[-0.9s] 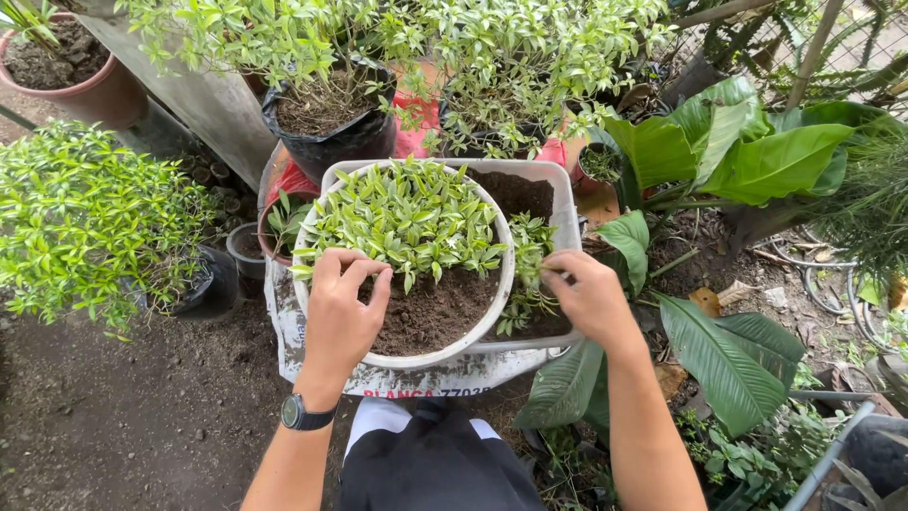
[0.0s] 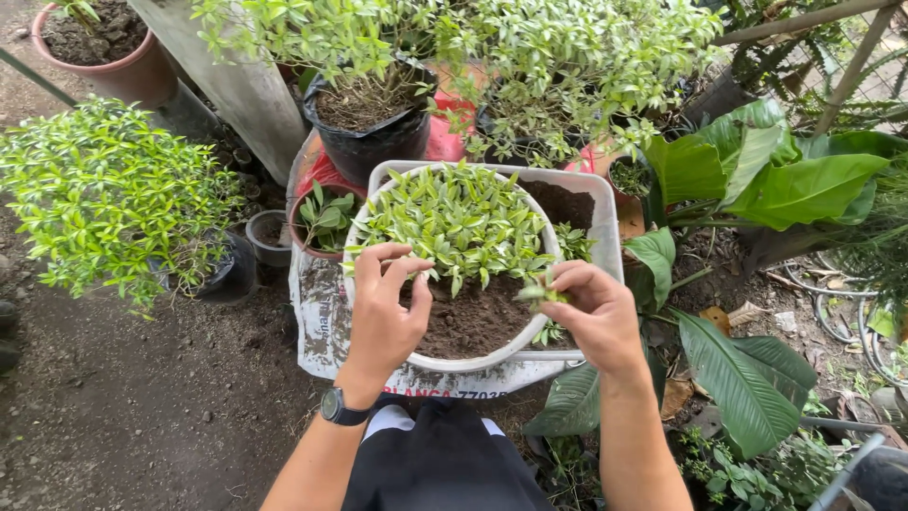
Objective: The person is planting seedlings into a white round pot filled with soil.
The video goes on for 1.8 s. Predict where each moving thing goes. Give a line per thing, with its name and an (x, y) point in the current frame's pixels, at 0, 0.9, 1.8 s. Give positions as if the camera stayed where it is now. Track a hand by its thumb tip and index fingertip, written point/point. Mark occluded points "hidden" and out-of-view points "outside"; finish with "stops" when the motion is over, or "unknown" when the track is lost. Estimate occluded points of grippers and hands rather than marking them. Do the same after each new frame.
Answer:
small green seedling cutting: (536, 291) (433, 271) (433, 268)
right hand: (549, 307)/(557, 286) (446, 283)/(440, 257) (446, 284)/(438, 254)

